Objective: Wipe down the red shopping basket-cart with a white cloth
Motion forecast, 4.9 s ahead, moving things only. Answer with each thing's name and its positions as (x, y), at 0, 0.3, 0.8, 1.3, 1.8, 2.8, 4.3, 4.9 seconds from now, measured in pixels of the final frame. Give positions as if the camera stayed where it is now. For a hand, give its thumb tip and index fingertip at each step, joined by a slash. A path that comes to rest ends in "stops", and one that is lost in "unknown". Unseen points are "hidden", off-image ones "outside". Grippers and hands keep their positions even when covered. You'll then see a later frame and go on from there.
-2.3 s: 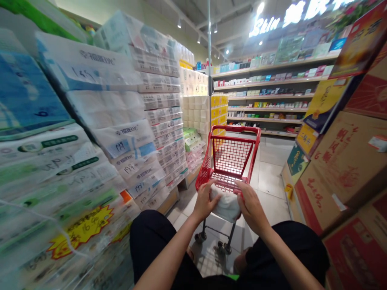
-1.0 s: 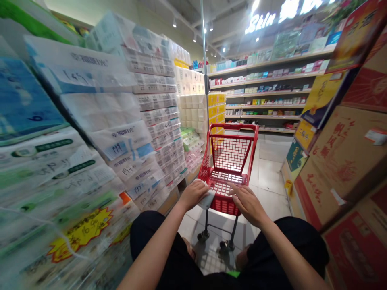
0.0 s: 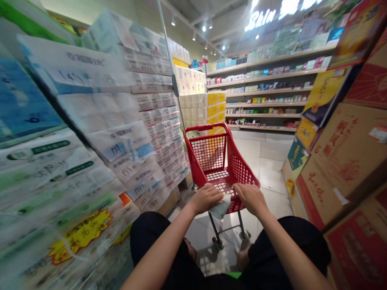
white cloth: (220, 207) (210, 196) (214, 195) (226, 202) (235, 202) (236, 204) (217, 200) (215, 198)
left hand: (224, 204)/(221, 199) (213, 192)/(216, 187) (233, 201)/(229, 199) (229, 197)/(230, 192) (239, 197)/(240, 191) (240, 198)/(241, 195) (237, 207)/(238, 188) (219, 194)/(218, 182)
right hand: (236, 187)/(236, 190) (239, 186)/(238, 190) (242, 186)/(241, 190) (249, 184)/(244, 185) (240, 187)/(235, 181) (242, 190)/(236, 181) (233, 192)/(229, 179) (214, 197)/(212, 198)

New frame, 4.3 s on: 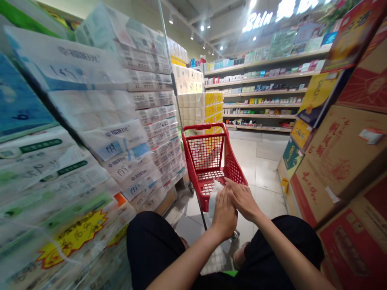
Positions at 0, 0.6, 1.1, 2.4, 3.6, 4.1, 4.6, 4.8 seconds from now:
white cloth: (214, 200) (212, 197) (238, 200) (227, 181) (207, 204) (199, 199) (204, 205) (192, 195)
left hand: (235, 206)/(235, 187) (216, 193)/(215, 181) (222, 195)/(218, 195) (210, 197)/(205, 200) (196, 197)/(201, 193) (222, 196)/(222, 195) (215, 201)/(211, 200) (199, 199)/(201, 197)
right hand: (230, 192)/(226, 178) (211, 197)/(209, 197) (237, 193)/(237, 190) (232, 179)/(226, 174) (232, 195)/(225, 187) (225, 194)/(223, 195) stops

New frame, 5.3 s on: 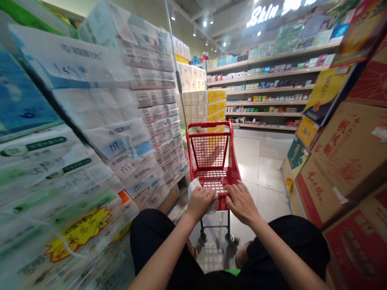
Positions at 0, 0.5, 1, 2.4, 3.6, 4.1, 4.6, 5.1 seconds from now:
red shopping cart: (212, 169) (212, 169) (215, 168) (220, 165) (220, 168) (215, 167) stops
white cloth: (200, 194) (211, 203) (207, 194) (234, 198) (222, 188) (236, 199) (208, 182) (194, 174)
left hand: (218, 198)/(215, 195) (218, 200)/(217, 194) (215, 195)/(213, 193) (242, 196)/(238, 190) (226, 181)/(226, 178) (252, 202)/(249, 195) (212, 179)/(217, 176) (202, 171)/(204, 169)
right hand: (228, 196)/(225, 189) (233, 194)/(227, 189) (228, 189)/(224, 186) (246, 182)/(242, 186) (249, 187)/(244, 190) (250, 187)/(244, 189) (252, 189)/(247, 194) (250, 189)/(245, 193)

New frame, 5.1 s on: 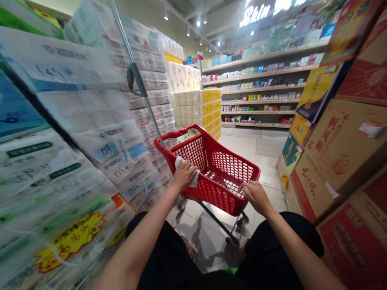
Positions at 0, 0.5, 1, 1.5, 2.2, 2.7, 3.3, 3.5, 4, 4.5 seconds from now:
white cloth: (189, 175) (222, 194) (226, 208) (227, 204) (251, 188) (237, 209) (240, 201) (229, 207) (248, 190) (243, 202)
left hand: (197, 172)/(199, 169) (242, 199)/(241, 193) (224, 184)/(225, 178) (223, 186)/(224, 180) (226, 190)/(221, 186) (227, 194)/(218, 188) (225, 195)/(216, 188) (223, 192)/(215, 187) (220, 189)/(215, 187) (211, 190)/(207, 190)
right hand: (244, 188)/(241, 192) (242, 187)/(237, 188) (228, 195)/(226, 188) (232, 195)/(233, 195) (255, 182)/(251, 178) (237, 200)/(237, 204) (240, 193)/(239, 196) (234, 199)/(233, 202) (251, 183)/(248, 183) (245, 192)/(246, 197)

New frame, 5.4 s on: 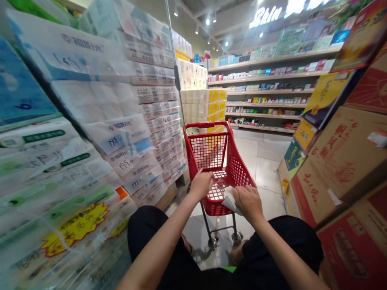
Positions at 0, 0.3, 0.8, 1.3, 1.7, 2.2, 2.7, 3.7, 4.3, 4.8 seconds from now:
red shopping cart: (215, 169) (213, 168) (210, 167) (209, 167) (208, 166) (208, 167) (208, 168) (209, 168) (210, 168) (212, 168)
white cloth: (232, 200) (223, 199) (228, 192) (223, 198) (228, 189) (227, 182) (229, 184) (228, 191) (229, 187) (218, 199)
left hand: (212, 180)/(214, 181) (220, 195)/(219, 190) (218, 197)/(211, 196) (213, 200)/(209, 196) (214, 198)/(207, 195) (215, 199)/(206, 195) (216, 199)/(208, 199) (217, 200)/(211, 200) (216, 197)/(214, 195) (222, 195)/(220, 184)
right hand: (234, 190)/(237, 197) (225, 189)/(227, 194) (229, 190)/(227, 187) (224, 192)/(222, 190) (231, 184)/(226, 182) (229, 179)/(226, 174) (233, 178)/(228, 175) (232, 189)/(227, 186) (237, 190)/(232, 180) (220, 199)/(215, 186)

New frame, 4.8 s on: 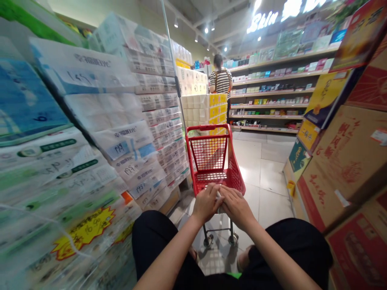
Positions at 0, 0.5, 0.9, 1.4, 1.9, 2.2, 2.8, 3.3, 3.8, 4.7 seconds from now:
white cloth: (220, 201) (229, 213) (232, 211) (206, 210) (223, 212) (224, 210) (222, 211) (217, 210) (215, 209) (219, 211)
left hand: (223, 198)/(222, 187) (222, 194)/(222, 195) (234, 203)/(232, 201) (205, 202)/(205, 201) (224, 202)/(224, 201) (221, 203)/(222, 200) (222, 202)/(222, 201) (215, 204)/(216, 200) (213, 202)/(213, 201) (218, 204)/(216, 201)
right hand: (222, 202)/(217, 189) (236, 199)/(230, 189) (240, 196)/(231, 184) (240, 194)/(231, 184) (230, 197)/(230, 201) (234, 196)/(233, 201) (232, 197)/(231, 201) (237, 196)/(237, 201) (236, 195)/(236, 200) (244, 194)/(244, 199)

